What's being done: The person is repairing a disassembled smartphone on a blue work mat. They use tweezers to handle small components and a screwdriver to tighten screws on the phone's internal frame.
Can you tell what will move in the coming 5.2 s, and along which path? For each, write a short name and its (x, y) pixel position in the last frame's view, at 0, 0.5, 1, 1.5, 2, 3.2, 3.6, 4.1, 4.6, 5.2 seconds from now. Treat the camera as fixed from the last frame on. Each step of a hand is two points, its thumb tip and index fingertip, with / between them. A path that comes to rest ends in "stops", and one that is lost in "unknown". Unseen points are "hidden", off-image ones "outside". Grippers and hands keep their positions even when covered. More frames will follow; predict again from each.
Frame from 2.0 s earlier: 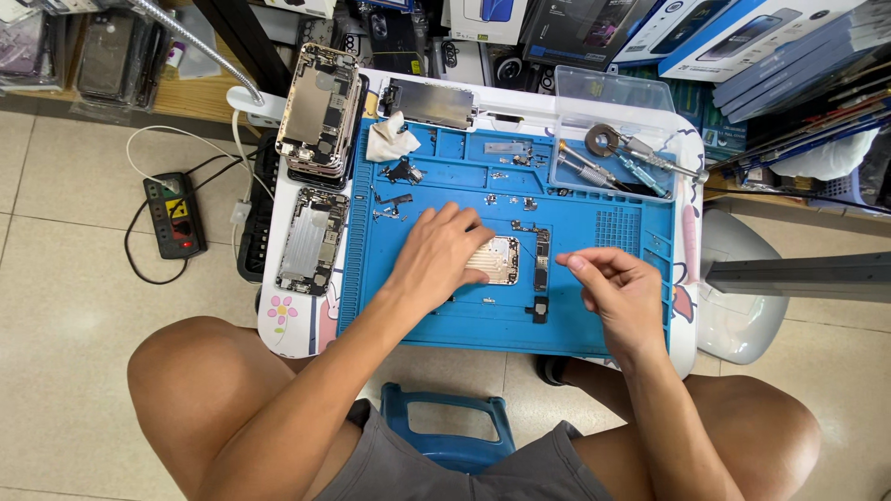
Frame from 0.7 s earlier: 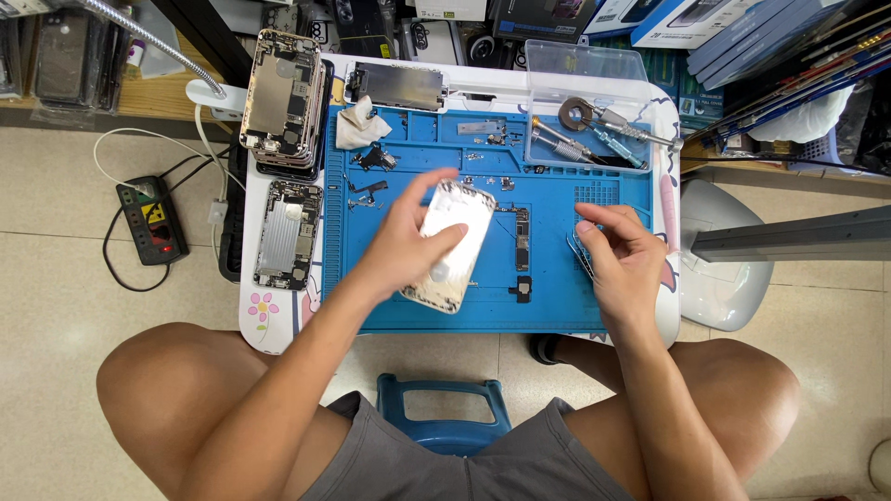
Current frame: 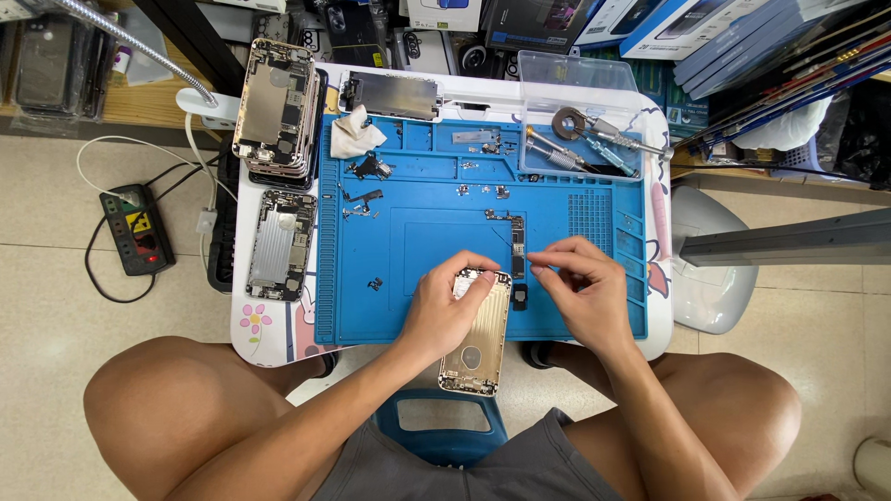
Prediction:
gold phone back housing: (475, 331) (470, 322) (468, 320) (466, 325) (463, 326) (464, 325) (470, 334) (471, 325) (470, 325) (476, 356)
curved metal tweezers: (570, 270) (570, 270) (570, 270) (570, 270) (570, 270) (570, 270) (570, 270) (579, 263) (574, 268) (531, 264)
left hand: (490, 282)/(501, 273) (489, 277)/(492, 260) (484, 283)/(494, 261) (484, 283)/(492, 262) (484, 273)/(491, 257) (486, 271)/(490, 261) (492, 282)/(496, 274) (492, 276)/(499, 270) (492, 275)/(497, 269) (508, 304)/(512, 299)
right hand: (536, 264)/(528, 255) (522, 274)/(520, 271) (506, 272)/(498, 272) (501, 268)/(489, 271) (495, 267)/(483, 266) (501, 270)/(490, 262) (502, 284)/(495, 277) (576, 257)/(577, 250) (569, 271)/(573, 264) (520, 268)/(516, 257)

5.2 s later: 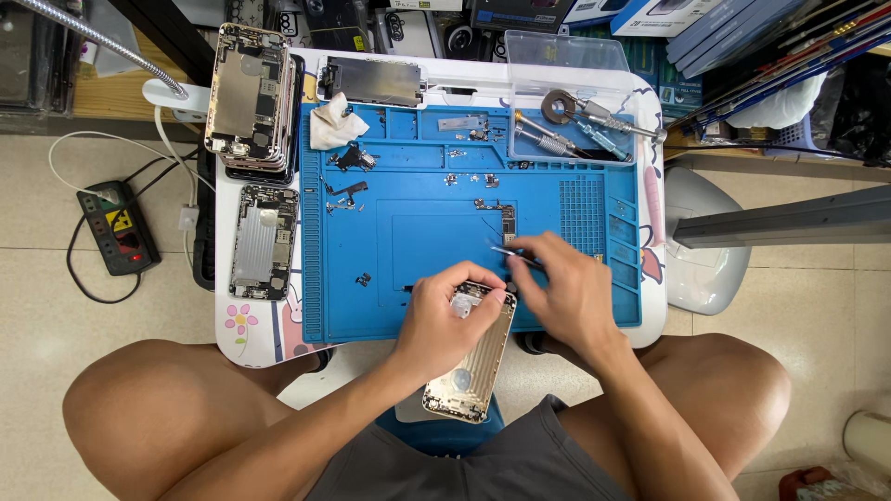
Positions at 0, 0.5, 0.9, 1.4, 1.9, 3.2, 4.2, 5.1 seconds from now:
gold phone back housing: (469, 352) (440, 324) (445, 322) (452, 321) (453, 322) (463, 318) (461, 324) (457, 323)
curved metal tweezers: (523, 257) (500, 253) (506, 271) (503, 273) (502, 272) (568, 274) (552, 283) (545, 282)
left hand: (501, 298)/(505, 292) (458, 268)/(465, 261) (469, 272)/(473, 266) (470, 269)/(476, 266) (474, 274)/(480, 266) (480, 265)/(487, 258) (488, 279)/(493, 270) (483, 267)/(485, 260)
right hand: (513, 259)/(509, 247) (507, 254)/(490, 244) (475, 271)/(477, 273) (478, 274)/(476, 270) (482, 273)/(479, 273) (541, 266)/(540, 255) (525, 273)/(515, 278) (520, 270)/(511, 275)

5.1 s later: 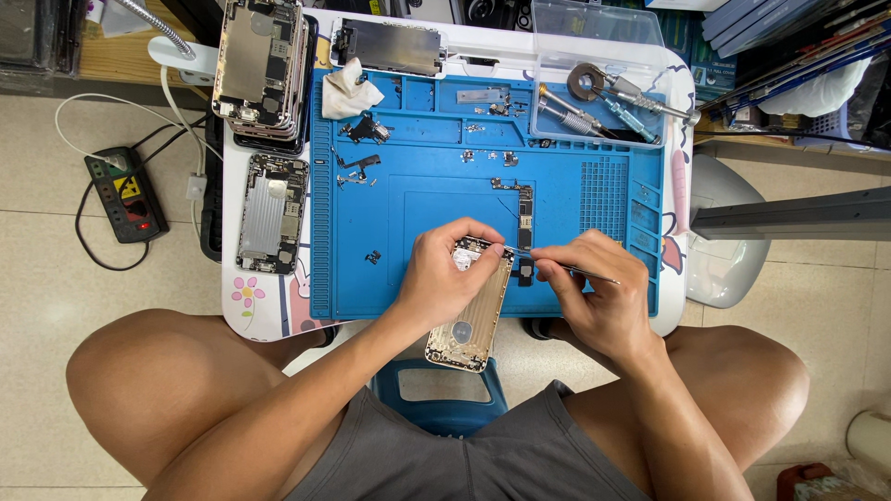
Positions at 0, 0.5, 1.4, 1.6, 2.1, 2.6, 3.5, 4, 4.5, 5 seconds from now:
curved metal tweezers: (567, 267) (567, 271) (559, 271) (555, 271) (551, 271) (556, 270) (562, 268) (566, 263) (561, 263) (547, 262)

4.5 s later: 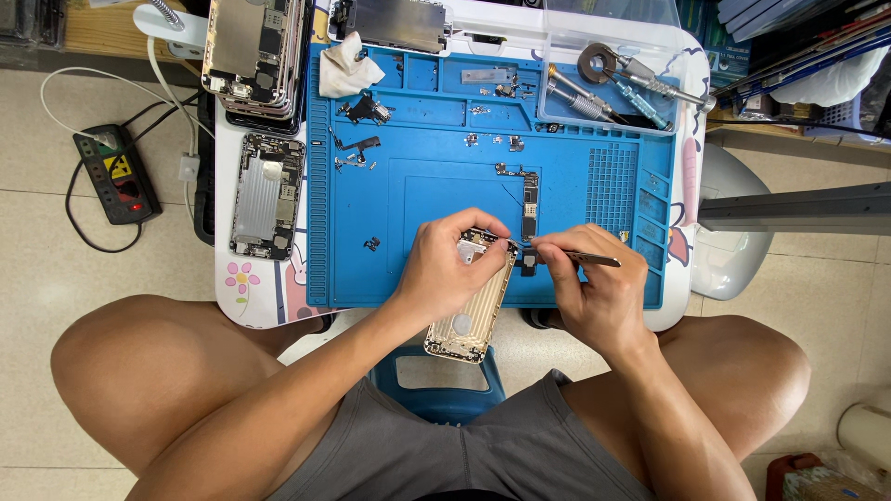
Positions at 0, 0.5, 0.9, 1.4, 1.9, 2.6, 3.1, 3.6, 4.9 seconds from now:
gold phone back housing: (471, 296) (466, 296) (461, 296) (457, 292) (413, 243) (328, 209) (316, 191) (281, 161) (482, 289)
curved metal tweezers: (569, 255) (555, 253) (567, 245) (601, 229) (635, 216) (602, 210) stops
small black phone component: (372, 244) (372, 244) (372, 244) (372, 244) hidden hidden hidden hidden (522, 238)
left hand: (506, 248)/(509, 241) (506, 248)/(505, 242) (493, 241)/(496, 233) (481, 240)/(492, 225) (430, 174)/(437, 165) (302, 175)/(278, 129) (291, 154)/(259, 94) (249, 122)/(218, 62) (507, 255)/(516, 230)
right hand: (543, 240)/(531, 248) (530, 242)/(523, 250) (544, 230)/(531, 242) (588, 218)/(563, 220) (616, 198)/(612, 185) (564, 212)/(565, 196) (382, 234)/(398, 244) (369, 238)/(372, 235) (523, 238)/(524, 244)

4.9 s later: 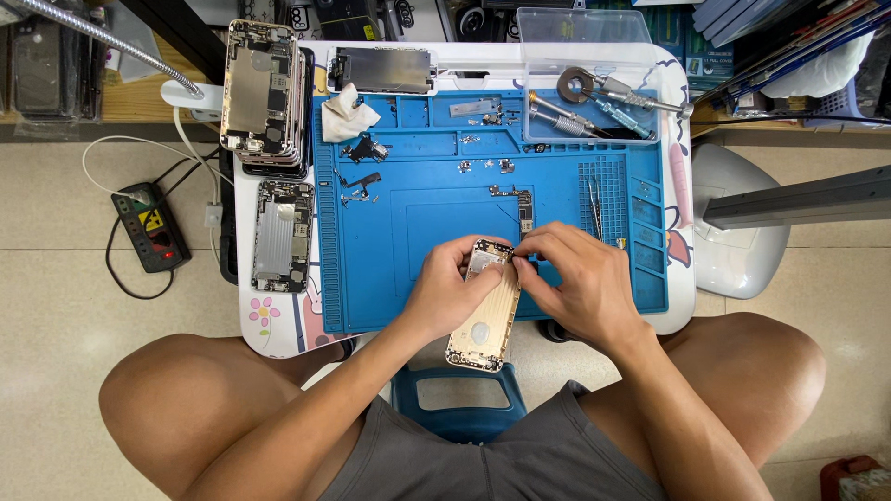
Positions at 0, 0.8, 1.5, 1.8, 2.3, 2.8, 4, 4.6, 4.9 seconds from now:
gold phone back housing: (484, 305) (476, 293) (473, 297) (472, 298) (470, 302) (473, 308) (466, 311) stops
small black phone component: (511, 253) (505, 242) (498, 246) (499, 248) (500, 251) (505, 254) (498, 259) (494, 259) (490, 257)
left hand: (505, 271)/(513, 246) (494, 261)/(504, 242) (493, 257)/(497, 242) (492, 253)/(496, 244) (486, 254)/(492, 241) (494, 256)/(499, 252) (488, 266)/(491, 260) (489, 266)/(493, 260) (482, 256)/(486, 247)
right hand: (516, 253)/(518, 259) (511, 250)/(511, 238) (502, 253)/(498, 249) (497, 253)/(496, 248) (500, 261)/(497, 250) (503, 260)/(500, 254) (500, 262)/(495, 258) (499, 259)/(490, 261) (498, 258)/(486, 258)

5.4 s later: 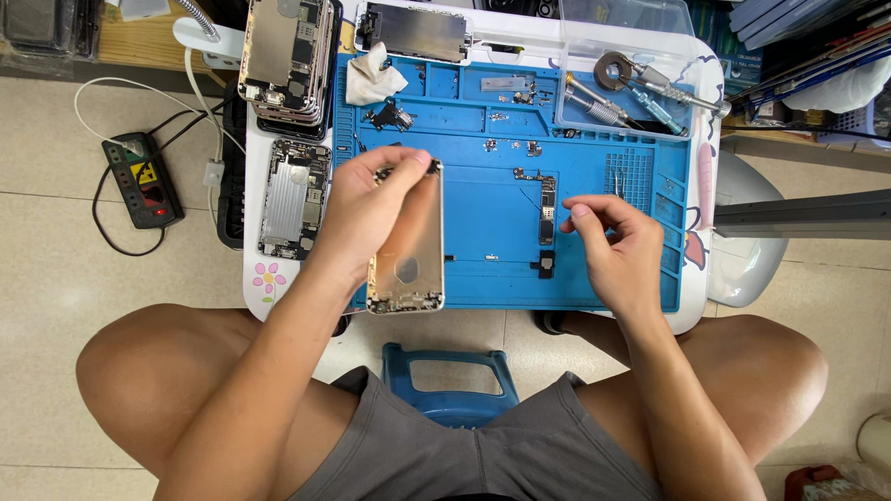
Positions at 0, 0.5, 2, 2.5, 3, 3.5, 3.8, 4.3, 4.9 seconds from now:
gold phone back housing: (406, 237) (360, 213) (380, 204) (469, 282) (488, 288) (480, 292) (481, 293) stops
small silver metal bracket: hidden hidden (633, 216) (580, 226) (548, 246) (551, 247) (544, 245) (534, 242) (529, 252)
left hand: (423, 158)/(427, 158) (358, 123)/(364, 133) (397, 138)/(386, 116) (495, 236)/(491, 205) (509, 251)/(514, 224) (513, 242)/(511, 228) (511, 240)/(510, 228) (496, 240)/(510, 229) (499, 239)/(513, 228)
right hand: (578, 206)/(562, 201) (606, 196)/(597, 193) (637, 220)/(633, 214) (577, 230)/(586, 221) (541, 254)/(547, 252) (545, 254)/(548, 248) (541, 253)/(543, 247) (536, 252)/(532, 249) (533, 255)/(532, 254)

